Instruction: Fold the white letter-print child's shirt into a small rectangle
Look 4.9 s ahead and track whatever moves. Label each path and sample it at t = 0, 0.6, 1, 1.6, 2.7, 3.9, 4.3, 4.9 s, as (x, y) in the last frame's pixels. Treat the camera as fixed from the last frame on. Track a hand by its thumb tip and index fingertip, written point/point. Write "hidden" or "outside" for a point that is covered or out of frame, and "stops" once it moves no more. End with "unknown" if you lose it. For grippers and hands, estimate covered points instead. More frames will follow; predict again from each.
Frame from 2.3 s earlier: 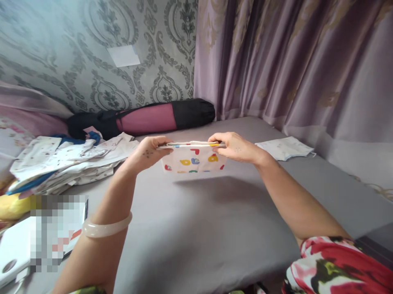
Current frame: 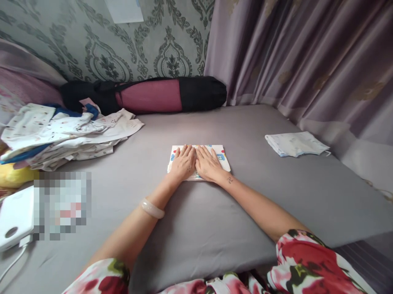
left hand: (195, 159)/(195, 149) (194, 158)/(190, 148) (189, 156)/(182, 148) (177, 160)/(174, 152) (172, 174)/(173, 165) (168, 172)/(173, 167) (162, 171)/(168, 167) (158, 172)/(165, 167)
right hand: (197, 160)/(195, 149) (198, 159)/(200, 148) (203, 157)/(209, 148) (214, 156)/(220, 148) (206, 154)/(213, 146) (191, 159)/(194, 149) (188, 158)/(191, 148) (182, 159)/(186, 148)

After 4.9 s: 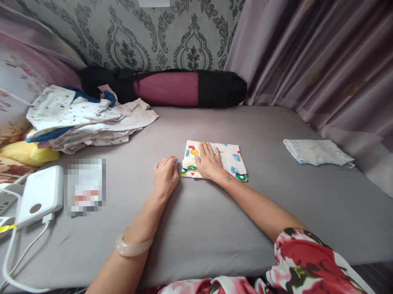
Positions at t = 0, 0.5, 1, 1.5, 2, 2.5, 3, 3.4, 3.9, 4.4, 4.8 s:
left hand: (173, 166)/(180, 161) (172, 165)/(179, 161) (173, 165)/(179, 161) (172, 165)/(178, 161) (172, 164)/(178, 161) (184, 168)/(189, 162) (188, 170)/(193, 165) (192, 173)/(197, 167) stops
right hand: (197, 155)/(201, 144) (187, 157)/(192, 145) (185, 153)/(189, 143) (183, 154)/(187, 143) (179, 161)/(183, 149) (198, 159)/(200, 148) (201, 160)/(203, 149) (199, 154)/(200, 144) (205, 155)/(210, 145) (209, 156)/(213, 146) (213, 163)/(216, 152)

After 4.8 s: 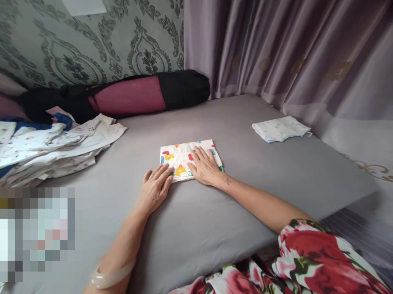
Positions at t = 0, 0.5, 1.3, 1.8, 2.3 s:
left hand: (170, 178)/(174, 169) (160, 164)/(162, 164) (165, 162)/(162, 167) (165, 157)/(159, 160) (175, 151)/(166, 154)
right hand: (189, 163)/(191, 151) (208, 148)/(204, 146) (211, 155)/(216, 159) (212, 148)/(217, 154) (218, 151)/(223, 151)

